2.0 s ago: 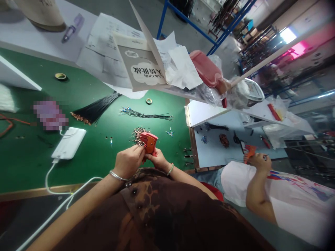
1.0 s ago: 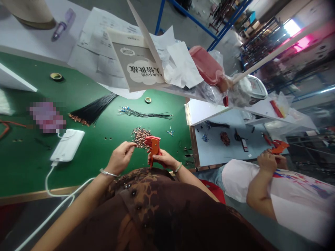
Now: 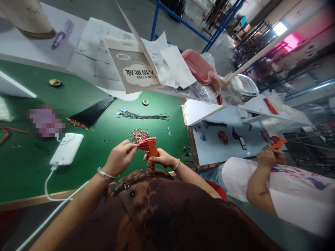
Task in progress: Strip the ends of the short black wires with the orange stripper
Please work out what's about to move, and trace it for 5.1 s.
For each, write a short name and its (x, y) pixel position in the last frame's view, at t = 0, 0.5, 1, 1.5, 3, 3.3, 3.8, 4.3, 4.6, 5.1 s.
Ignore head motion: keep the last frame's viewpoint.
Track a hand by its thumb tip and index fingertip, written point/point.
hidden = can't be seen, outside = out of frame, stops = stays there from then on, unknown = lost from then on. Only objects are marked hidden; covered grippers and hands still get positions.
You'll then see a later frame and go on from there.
orange wire stripper: (151, 148) (153, 145) (155, 147) (154, 146) (157, 151) (157, 163) (161, 163) stops
short black wire with blue tip: (134, 145) (131, 145) (132, 146) (133, 145) (132, 148) (133, 150) (138, 159) (128, 165) (132, 161) (137, 162)
left hand: (137, 148)/(138, 149) (132, 145)/(134, 146) (133, 147)/(133, 150) (135, 146)/(135, 148) (131, 149)/(132, 151) (133, 152)/(133, 153) (137, 160)/(137, 162) (128, 164)/(128, 166) (132, 160)/(132, 162) (138, 161)/(138, 165)
right hand: (149, 159)/(145, 160) (147, 155)/(148, 157) (154, 157)/(151, 158) (156, 158)/(147, 158) (153, 160)/(154, 155) (155, 165)/(155, 160) (142, 152)/(145, 158) (154, 139)/(156, 146) (142, 143)/(143, 151) (139, 154)/(142, 161)

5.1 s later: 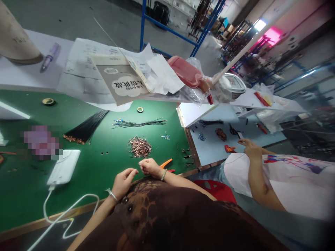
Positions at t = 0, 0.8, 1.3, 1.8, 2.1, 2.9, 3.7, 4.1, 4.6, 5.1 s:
orange wire stripper: (163, 166) (163, 166) (150, 177) (168, 184) (219, 191) (206, 159) (190, 150) (188, 153) (182, 153) (175, 152)
short black wire with blue tip: (137, 171) (124, 181) (88, 174) (129, 168) (146, 161) (152, 157) (152, 155) (152, 156) (150, 155) (137, 157)
left hand: (137, 170)/(138, 173) (123, 181)/(125, 184) (86, 178)/(89, 178) (129, 172)/(129, 171) (148, 165)/(146, 163) (155, 160)/(152, 161) (159, 158)/(155, 163) (159, 159)/(155, 164) (157, 157)/(154, 163) (137, 160)/(137, 159)
right hand: (138, 163)/(142, 169) (156, 152)/(156, 148) (167, 173)/(164, 163) (162, 174)/(158, 172) (169, 178)/(161, 170) (164, 169)/(157, 161) (160, 162)/(157, 159) (158, 162)/(157, 161) (156, 160)/(157, 163) (164, 160)/(163, 158)

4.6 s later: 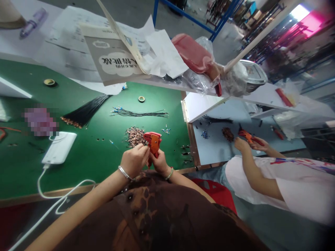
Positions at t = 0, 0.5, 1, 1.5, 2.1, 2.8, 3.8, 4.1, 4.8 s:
orange wire stripper: (154, 143) (160, 146) (154, 151) (151, 148) (152, 148) (151, 148) (151, 149) (149, 148) (149, 160)
short black wire with blue tip: (142, 146) (129, 147) (132, 147) (133, 145) (134, 145) (132, 147) (133, 148) (132, 147) (133, 153)
left hand: (149, 150)/(146, 156) (128, 150)/(130, 149) (131, 150)/(133, 150) (133, 149)/(136, 148) (133, 150)/(137, 149) (131, 148)/(134, 148) (134, 151)/(135, 151) (132, 150)/(133, 151) (133, 155)/(134, 155)
right hand: (147, 153)/(150, 155) (159, 153)/(159, 152) (151, 164)/(150, 160) (153, 159)/(147, 161) (153, 158)/(148, 161) (148, 158)/(148, 160) (151, 162)/(145, 160) (148, 160)/(142, 158) (143, 152)/(143, 153)

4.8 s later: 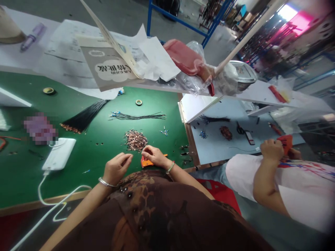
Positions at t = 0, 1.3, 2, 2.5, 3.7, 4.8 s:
orange wire stripper: (148, 162) (148, 162) (149, 156) (145, 152) (148, 150) (149, 149)
short black wire with blue tip: (131, 155) (124, 165) (124, 152) (130, 149) stops
left hand: (132, 157)/(133, 157) (124, 166)/(126, 168) (125, 155)/(126, 154) (129, 154)/(131, 151) (134, 155)/(135, 154) (133, 152)/(134, 153)
right hand: (142, 154)/(142, 154) (151, 152)/(152, 143) (155, 164)/(152, 161) (147, 163)/(140, 162) (148, 160)/(147, 165) (155, 157)/(146, 161)

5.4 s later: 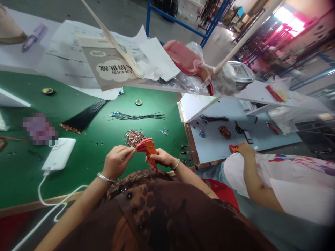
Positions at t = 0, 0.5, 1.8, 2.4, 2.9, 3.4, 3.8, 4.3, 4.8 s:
orange wire stripper: (149, 148) (149, 147) (150, 161) (150, 161) (150, 161) (150, 161) (150, 161) (153, 149) (149, 146)
short black wire with blue tip: (133, 149) (132, 150) (130, 164) (134, 160) (134, 162) (128, 163) (124, 159) (127, 150) (130, 148)
left hand: (134, 152)/(135, 151) (134, 153)/(135, 154) (129, 164)/(131, 166) (133, 160)/(134, 162) (134, 161)/(135, 164) (128, 163)/(129, 165) (124, 159)/(125, 159) (128, 152)/(128, 152) (130, 151)/(132, 150)
right hand: (151, 156)/(147, 161) (148, 156)/(147, 160) (147, 143)/(151, 150) (135, 155)/(137, 159) (135, 155)/(139, 159) (140, 144)/(141, 147) (157, 161)/(157, 151) (156, 161)/(150, 159) (155, 159)/(148, 157)

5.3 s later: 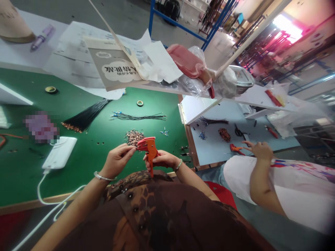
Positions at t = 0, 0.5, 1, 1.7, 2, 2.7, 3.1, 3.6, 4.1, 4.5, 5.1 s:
orange wire stripper: (150, 147) (150, 148) (149, 147) (151, 146) (156, 145) (157, 161) (157, 161) (157, 161) (157, 161) (153, 162) (155, 163)
short black wire with blue tip: (133, 147) (134, 148) (133, 148) (133, 146) (133, 148) (138, 158) (138, 161) (136, 162) (131, 165) (129, 159) (134, 152)
left hand: (135, 150)/(137, 151) (136, 151)/(137, 153) (137, 150)/(136, 152) (135, 149)/(136, 150) (133, 151)/(135, 150) (139, 160)/(139, 161) (138, 163)/(139, 163) (136, 164)/(136, 165) (129, 167)/(130, 168) (128, 159)/(129, 161) (135, 154)/(134, 154)
right hand: (155, 162)/(145, 160) (152, 159)/(145, 162) (148, 158)/(144, 159) (151, 156)/(146, 158) (155, 154)/(148, 155) (142, 151)/(144, 158) (141, 153)/(143, 160) (143, 150)/(146, 156) (145, 143)/(143, 142) (161, 169)/(161, 157) (157, 168)/(158, 158)

